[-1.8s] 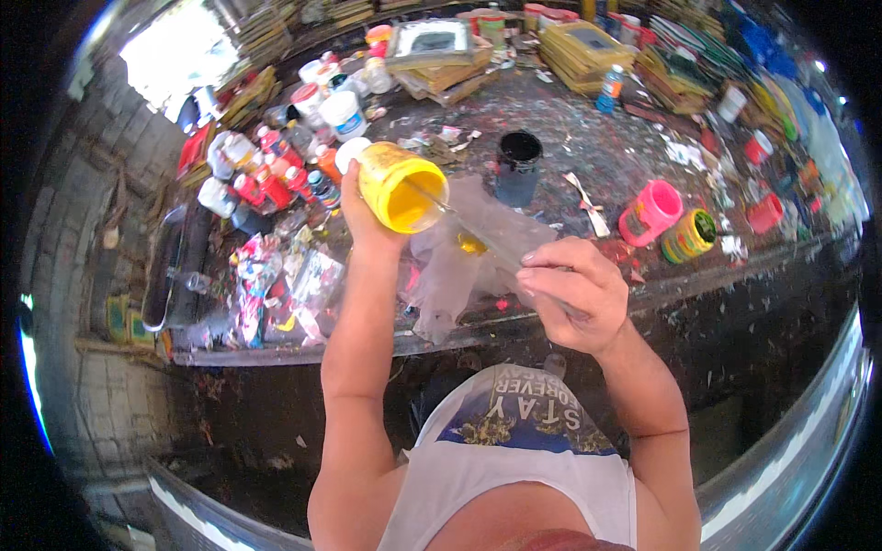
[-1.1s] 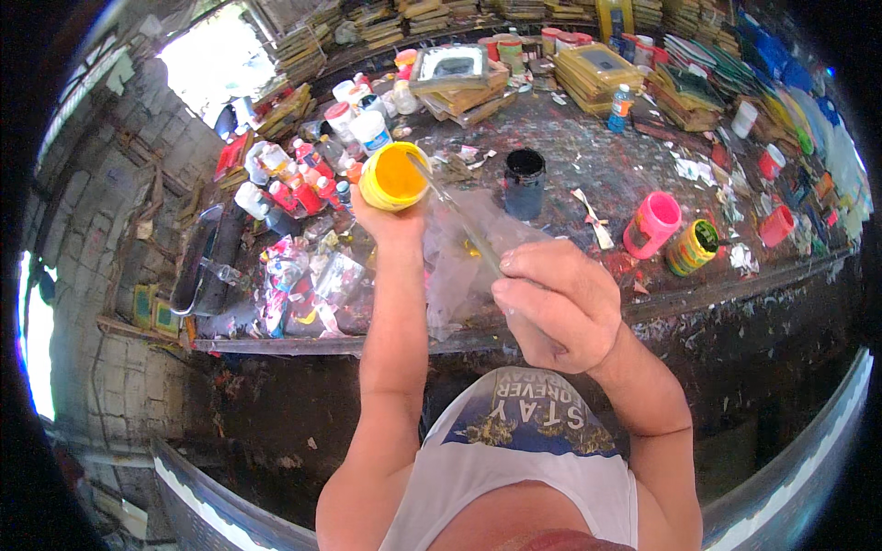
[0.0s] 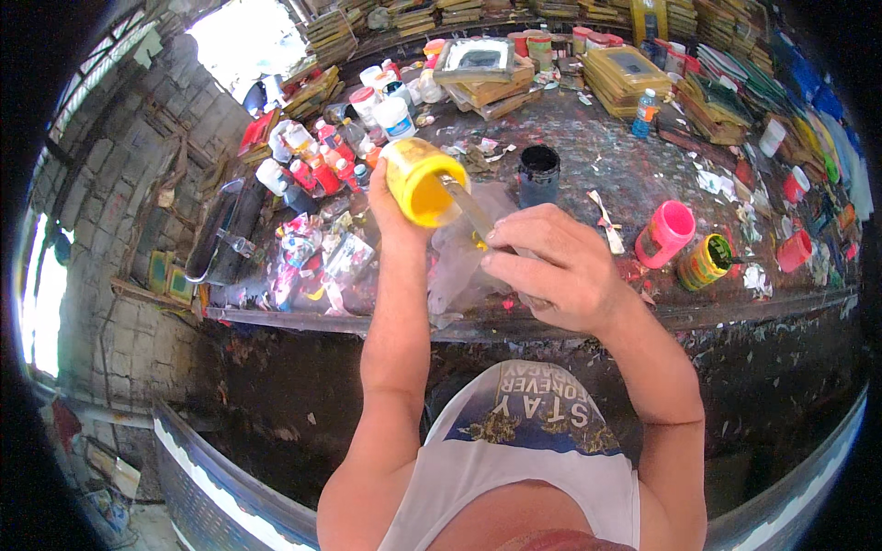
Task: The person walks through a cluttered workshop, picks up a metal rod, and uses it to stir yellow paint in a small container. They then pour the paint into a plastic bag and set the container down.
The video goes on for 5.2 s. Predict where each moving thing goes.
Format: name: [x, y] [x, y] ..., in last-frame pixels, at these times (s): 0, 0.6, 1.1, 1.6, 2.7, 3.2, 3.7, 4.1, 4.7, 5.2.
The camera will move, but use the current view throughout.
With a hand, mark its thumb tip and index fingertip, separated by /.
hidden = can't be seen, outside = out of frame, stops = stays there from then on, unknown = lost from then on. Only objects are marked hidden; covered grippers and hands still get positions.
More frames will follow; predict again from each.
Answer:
yellow paint jar: [422, 182] [432, 176] [441, 181] [446, 178] [465, 197] [458, 193] [440, 192] [450, 192] [453, 186] [440, 189]
long flat metal stirring rod: [480, 220] [496, 231] [529, 229] [540, 228] [541, 257] [557, 261] [566, 252] [519, 224] [554, 259] [556, 241]
left hand: [378, 159]/[411, 140] [394, 152]/[421, 137] [415, 150]/[412, 145] [429, 147]/[389, 144] [459, 162]/[403, 155] [457, 162]/[399, 154] [407, 157]/[426, 154] [427, 158]/[414, 157] [440, 159]/[408, 145] [407, 160]/[428, 154]
right hand: [514, 285]/[499, 261] [536, 271]/[522, 265] [561, 271]/[545, 242] [577, 268]/[562, 240] [575, 302]/[562, 272] [613, 307]/[598, 282] [637, 313]/[626, 284] [560, 263]/[543, 235] [613, 302]/[600, 279] [625, 298]/[613, 266]

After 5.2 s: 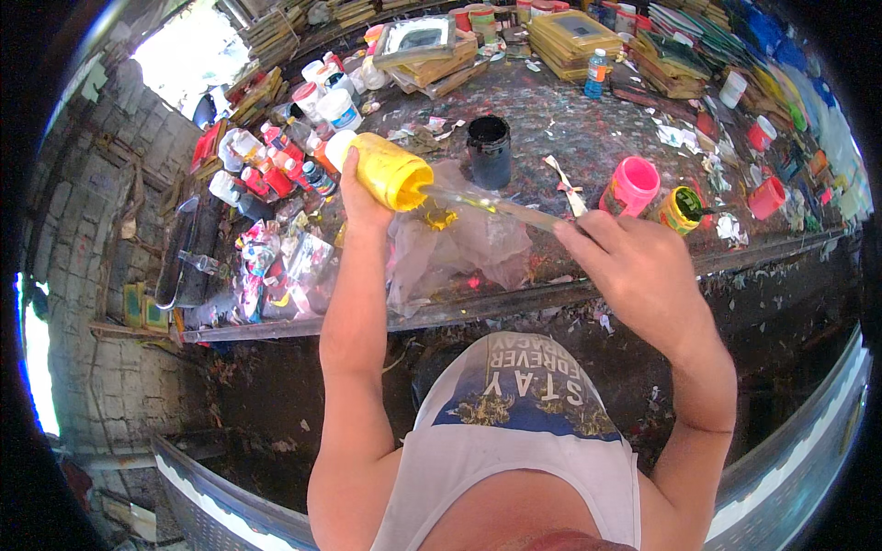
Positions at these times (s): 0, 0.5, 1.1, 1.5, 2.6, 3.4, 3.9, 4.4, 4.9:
long flat metal stirring rod: [510, 209] [486, 202] [527, 230] [479, 185] [522, 228] [450, 186] [494, 220] [496, 191] [462, 192]
left hand: [353, 148]/[375, 139] [380, 147]/[378, 138] [350, 146]/[375, 131] [352, 143]/[385, 126] [339, 147]/[368, 127] [355, 142]/[372, 125] [358, 144]/[376, 128] [350, 140]/[375, 128] [369, 139]/[373, 134]
right hand: [591, 261]/[574, 229] [553, 240]/[525, 214] [605, 270]/[586, 246] [545, 235]/[526, 202] [592, 264]/[580, 247] [505, 219]/[498, 200] [557, 251]/[559, 240] [588, 244]/[567, 212] [522, 231]/[515, 211]

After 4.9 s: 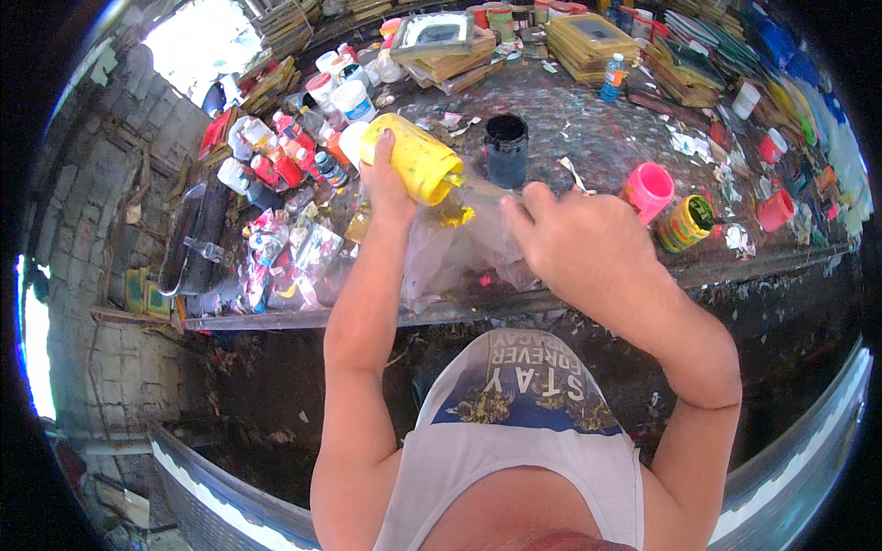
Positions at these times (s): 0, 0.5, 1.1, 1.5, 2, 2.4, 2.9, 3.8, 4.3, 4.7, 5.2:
yellow paint jar: [416, 160] [418, 156] [399, 156] [414, 156] [416, 152] [404, 151] [411, 152] [396, 154] [398, 156] [408, 155] [408, 155]
long flat metal stirring rod: [482, 190] [513, 224] [495, 178] [463, 166] [500, 184] [521, 226] [482, 174] [509, 226] [482, 178] [463, 178] [506, 220]
left hand: [384, 133]/[388, 128] [398, 134]/[381, 130] [357, 139]/[389, 124] [377, 136]/[403, 121] [392, 134]/[391, 120] [367, 133]/[392, 117] [371, 131]/[403, 116] [364, 142]/[384, 123] [359, 138]/[387, 123] [385, 137]/[386, 129] [387, 144]/[376, 126]
right hand: [541, 232]/[535, 212] [579, 265]/[572, 247] [581, 237]/[559, 202] [508, 201]/[504, 181] [574, 220]/[563, 202] [583, 266]/[580, 252] [540, 223]/[532, 196] [567, 266]/[563, 249] [571, 239]/[550, 204] [511, 219]/[507, 201] [567, 264]/[572, 252]

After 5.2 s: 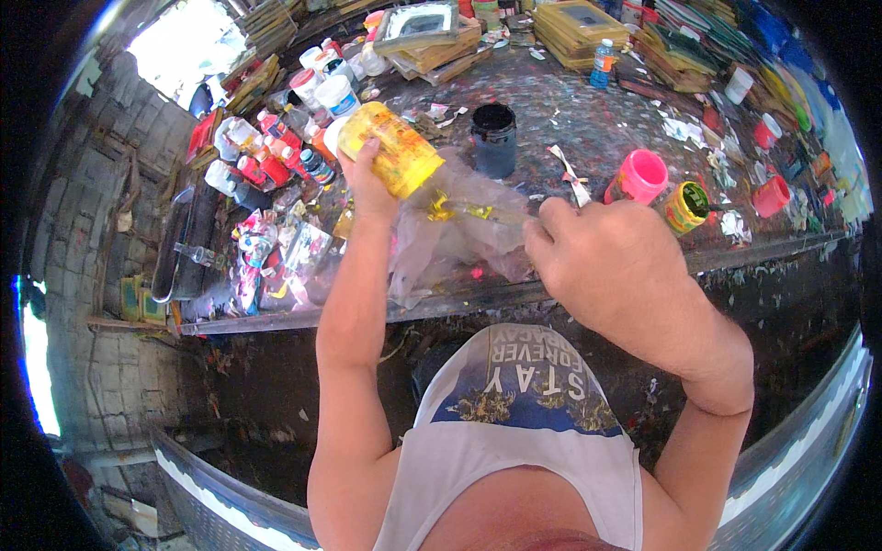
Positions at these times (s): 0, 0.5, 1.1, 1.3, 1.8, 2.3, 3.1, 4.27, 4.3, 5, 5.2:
yellow paint jar: [393, 149] [377, 151] [391, 151] [391, 153] [373, 151] [385, 151] [385, 152] [377, 157] [376, 157] [391, 153] [393, 154]
long flat metal stirring rod: [493, 215] [505, 184] [463, 187] [475, 202] [517, 225] [455, 175] [479, 222] [456, 203] [456, 202] [492, 206] [493, 202]
left hand: [371, 139]/[360, 121] [339, 138]/[368, 120] [372, 132]/[352, 129] [383, 143]/[347, 131] [336, 144]/[357, 123] [342, 133]/[374, 118] [374, 146]/[335, 132] [355, 142]/[340, 138] [356, 144]/[338, 139] [378, 138]/[354, 132] [382, 141]/[354, 132]
right hand: [558, 258]/[563, 246] [605, 253]/[589, 217] [523, 227]/[516, 205] [547, 249]/[539, 227] [584, 272]/[589, 259] [531, 227]/[532, 210] [545, 267]/[550, 253] [527, 242]/[523, 221] [532, 247]/[536, 231] [570, 255]/[569, 233] [582, 252]/[560, 217]

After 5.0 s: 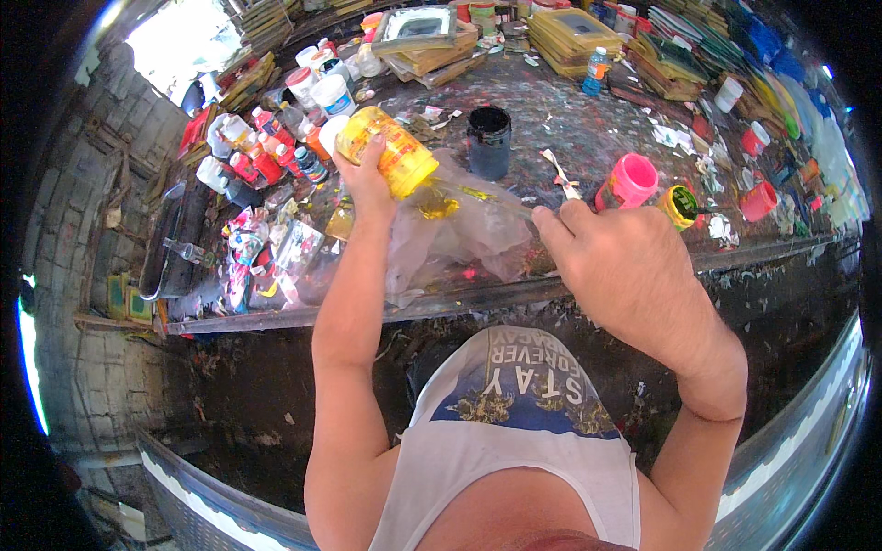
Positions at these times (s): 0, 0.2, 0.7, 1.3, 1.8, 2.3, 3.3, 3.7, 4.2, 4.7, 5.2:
yellow paint jar: [389, 152] [391, 152] [398, 157] [386, 156] [344, 157] [541, 188] [549, 192] stops
long flat metal stirring rod: [496, 201] [496, 198] [485, 212] [490, 219] [562, 219] [696, 204] [621, 225] [594, 237] stops
translucent pinkish mesh cloth: [449, 231] [449, 231] [449, 231] [449, 231] [449, 231] [449, 231] [449, 231] [449, 231] [440, 211] [427, 208] [453, 214]
left hand: [377, 135]/[352, 129] [381, 138]/[353, 130] [383, 148]/[350, 132] [350, 144]/[358, 130] [294, 155]/[332, 122] [488, 160]/[547, 151] [525, 245]/[550, 248] [376, 329]/[373, 324] [408, 274]/[409, 263] [400, 251]/[398, 238] [399, 228]/[406, 229]
right hand: [571, 250]/[570, 229] [581, 248]/[560, 213] [569, 250]/[571, 236] [555, 260]/[559, 248] [672, 270]/[649, 243] [745, 303]/[748, 271] [634, 292]/[640, 269] [610, 288]/[613, 261] [576, 298]/[571, 284] [398, 293]/[403, 287] [467, 254]/[489, 238]

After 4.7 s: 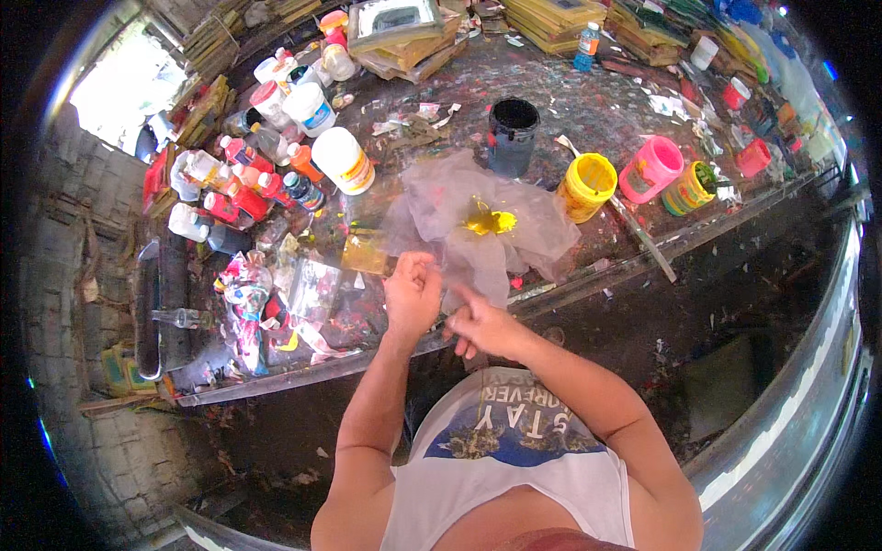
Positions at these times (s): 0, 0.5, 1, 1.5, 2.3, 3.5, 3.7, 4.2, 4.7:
translucent pinkish mesh cloth: [480, 227] [503, 227] [448, 185] [442, 177] [452, 145] [455, 73] [449, 63] [451, 50] [426, 56]
left hand: [435, 272]/[429, 258] [427, 247]/[428, 244] [487, 321]/[482, 308] [467, 240]/[459, 211] [498, 204]/[479, 162] [477, 99]/[456, 82] [475, 93]/[446, 69] [500, 75]/[469, 50] [456, 74]/[431, 58]
right hand: [447, 320]/[445, 310] [511, 263]/[528, 242] [484, 207]/[481, 190] [442, 236]/[432, 228] [487, 174]/[469, 170] [468, 257]/[485, 178] [480, 244]/[493, 157] [448, 198]/[439, 145] [444, 186]/[437, 170]

